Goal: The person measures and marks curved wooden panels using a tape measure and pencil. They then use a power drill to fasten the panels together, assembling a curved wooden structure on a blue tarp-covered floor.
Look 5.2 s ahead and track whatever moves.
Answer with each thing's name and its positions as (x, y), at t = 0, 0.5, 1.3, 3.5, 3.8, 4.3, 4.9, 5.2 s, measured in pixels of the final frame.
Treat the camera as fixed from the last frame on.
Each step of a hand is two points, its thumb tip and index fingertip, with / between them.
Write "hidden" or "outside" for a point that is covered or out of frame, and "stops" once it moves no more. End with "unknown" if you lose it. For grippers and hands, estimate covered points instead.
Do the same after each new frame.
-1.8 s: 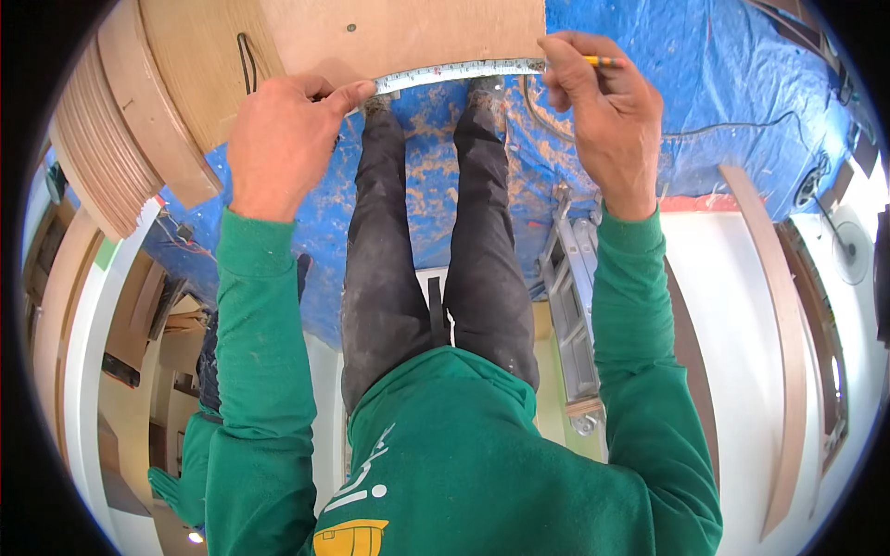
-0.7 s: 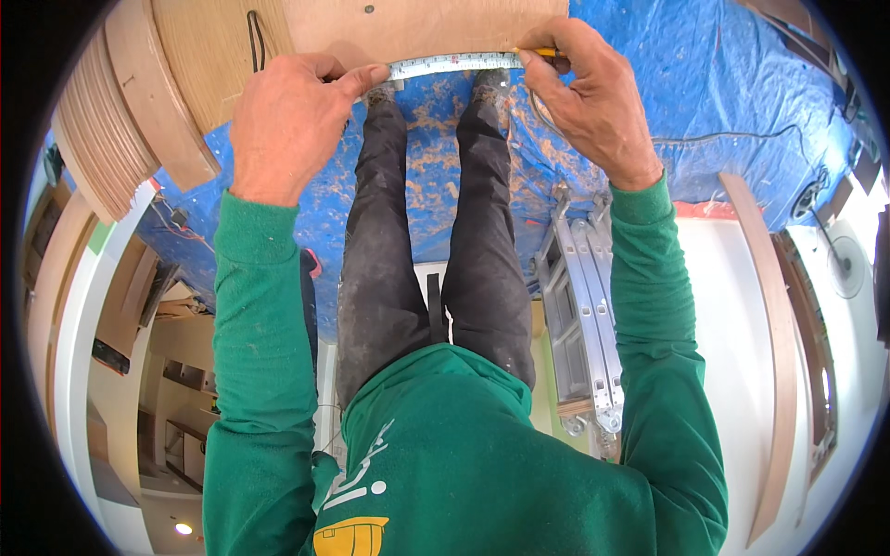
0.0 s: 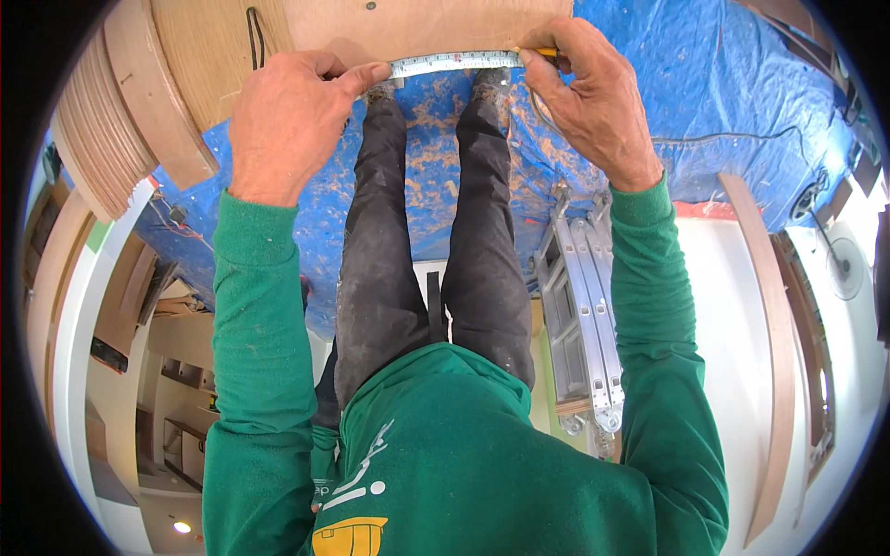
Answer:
yellow and black tape measure: (442, 61) (443, 61) (444, 63) (391, 85) (400, 87) (447, 74) (402, 71) (398, 69)
short yellow pencil: (544, 51) (543, 50) (543, 50) (527, 109) (530, 99) (583, 105) (536, 84) (535, 82)
left hand: (384, 64)/(336, 95) (389, 64)/(337, 92) (385, 65)/(336, 93) (325, 102)/(306, 122) (331, 99)/(308, 121) (374, 81)/(348, 101) (329, 88)/(304, 105) (328, 85)/(303, 104)
right hand: (523, 59)/(528, 41) (524, 56)/(532, 42) (523, 55)/(530, 40) (499, 74)/(493, 70) (504, 75)/(500, 68) (558, 72)/(553, 69) (513, 64)/(506, 60) (512, 64)/(503, 59)

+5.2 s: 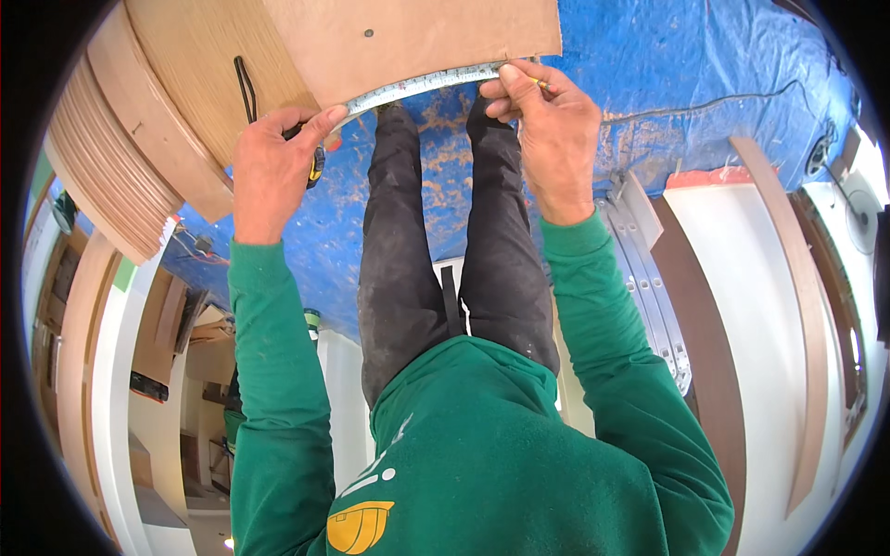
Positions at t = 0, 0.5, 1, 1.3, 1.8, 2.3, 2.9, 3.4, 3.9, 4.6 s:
yellow and black tape measure: (406, 88) (411, 86) (412, 83) (412, 81) (406, 75) (403, 76) (359, 71) (346, 82) (354, 81) (344, 64)
short yellow pencil: (537, 82) (544, 78) (546, 74) hidden hidden hidden hidden hidden hidden (627, 63)
left hand: (342, 111)/(321, 130) (345, 105)/(323, 134) (351, 103)/(325, 123) (357, 99)/(331, 118) (351, 96)/(328, 115) (350, 89)/(328, 103) (317, 91)/(316, 68) stops
right hand: (512, 69)/(503, 64) (512, 65)/(504, 67) (511, 61)/(505, 68) (539, 81)/(525, 85) (515, 175)/(516, 162) (513, 62)/(512, 54) (523, 40)/(519, 32) (529, 38)/(518, 32) (529, 48)/(520, 40) (590, 64)/(583, 32)

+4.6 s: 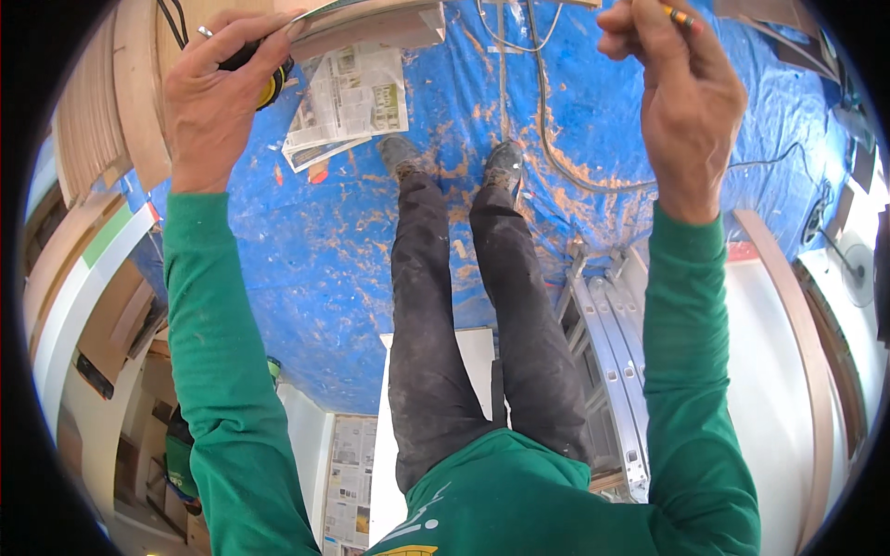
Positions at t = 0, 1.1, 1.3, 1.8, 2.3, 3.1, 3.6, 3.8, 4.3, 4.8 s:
yellow and black tape measure: (323, 8) (381, 3) (385, 1) outside (389, 1) outside outside outside outside (390, 4)
short yellow pencil: (676, 15) (528, 13) (536, 16) (521, 17) (507, 250) (567, 87) (535, 24) (523, 12) (520, 9) (613, 23)
left hand: (287, 37)/(292, 12) (299, 37)/(305, 23) (301, 37)/(306, 23) (307, 35)/(306, 25) (306, 38)/(309, 26) (294, 37)/(297, 24) (294, 33)/(299, 20) (299, 33)/(301, 20) (293, 38)/(303, 21) (290, 41)/(299, 26)
right hand: (632, 9)/outside (509, 19)/outside (517, 21)/(523, 1) (506, 24)/outside (493, 247)/(493, 239) (552, 89)/(560, 71) (515, 32)/(531, 10) (503, 17)/outside (500, 14)/outside (574, 14)/outside

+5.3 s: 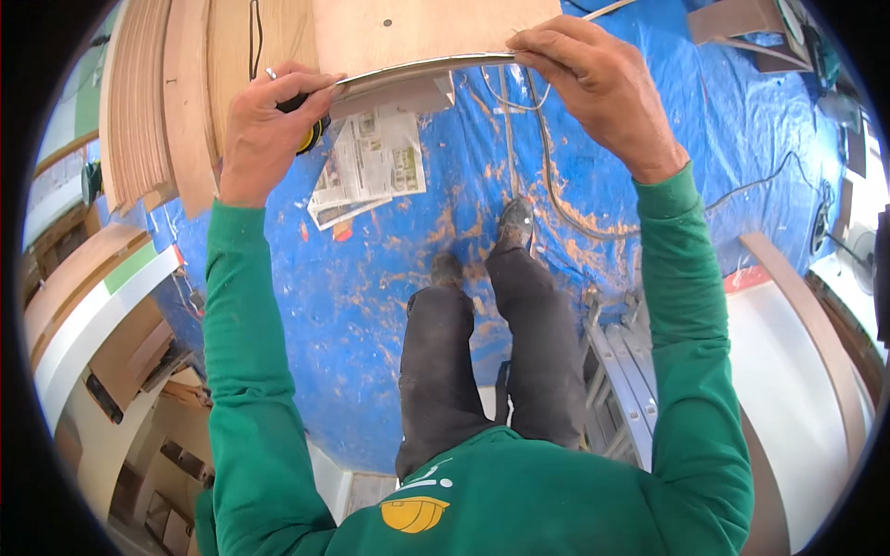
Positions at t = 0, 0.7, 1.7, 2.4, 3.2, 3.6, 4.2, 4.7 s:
yellow and black tape measure: (410, 63) (416, 42) (411, 36) stops
short yellow pencil: hidden hidden hidden (532, 67) (523, 52) stops
left hand: (329, 93)/(337, 81) (331, 68)/(333, 54) (334, 61)/(332, 46) stops
right hand: (525, 56)/(518, 37) (529, 30)/(521, 13) (524, 26)/(519, 7) (510, 66)/(517, 52) (503, 55)/(509, 42) stops

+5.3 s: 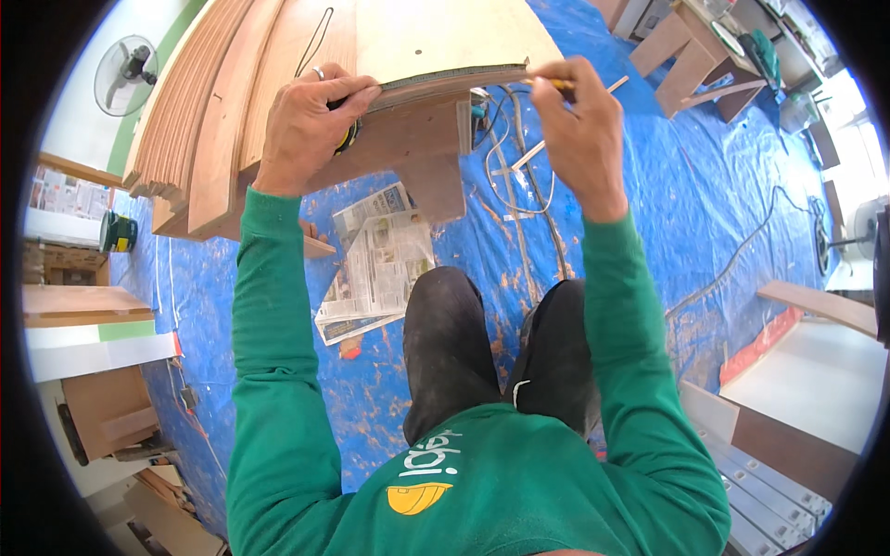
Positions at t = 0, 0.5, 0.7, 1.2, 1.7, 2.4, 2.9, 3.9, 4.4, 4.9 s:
yellow and black tape measure: (438, 74) (440, 73) (437, 72) (483, 56) (484, 66) (493, 66) stops
short yellow pencil: (555, 83) (512, 192) hidden hidden hidden hidden hidden hidden hidden hidden
left hand: (370, 93)/(366, 84) (370, 92)/(370, 84) (365, 93)/(366, 86) (422, 61)/(411, 60) (422, 75)/(408, 72) (426, 84)/(421, 76) stops
right hand: (542, 82)/(542, 78) (503, 191)/(506, 186) (490, 202)/(495, 200) (477, 225)/(481, 220) (486, 221)/(490, 218) (491, 215)/(496, 214) stops

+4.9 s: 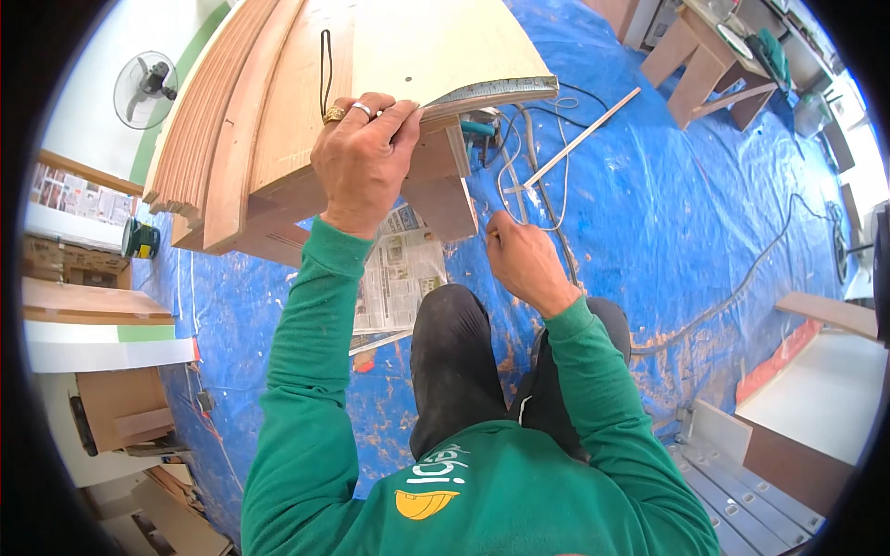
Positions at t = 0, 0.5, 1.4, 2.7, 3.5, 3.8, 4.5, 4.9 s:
yellow and black tape measure: (484, 90) (466, 92) (462, 93) (474, 90) (483, 90) stops
short yellow pencil: hidden (520, 83) (516, 85) (573, 71) hidden hidden hidden hidden
right hand: (494, 234)/(497, 229) (507, 87)/(511, 78) (500, 89)/(507, 84) (558, 67)/(555, 67) (482, 260)/(480, 254) (494, 287)/(494, 279) (507, 341)/(512, 333) (526, 229)/(528, 210)

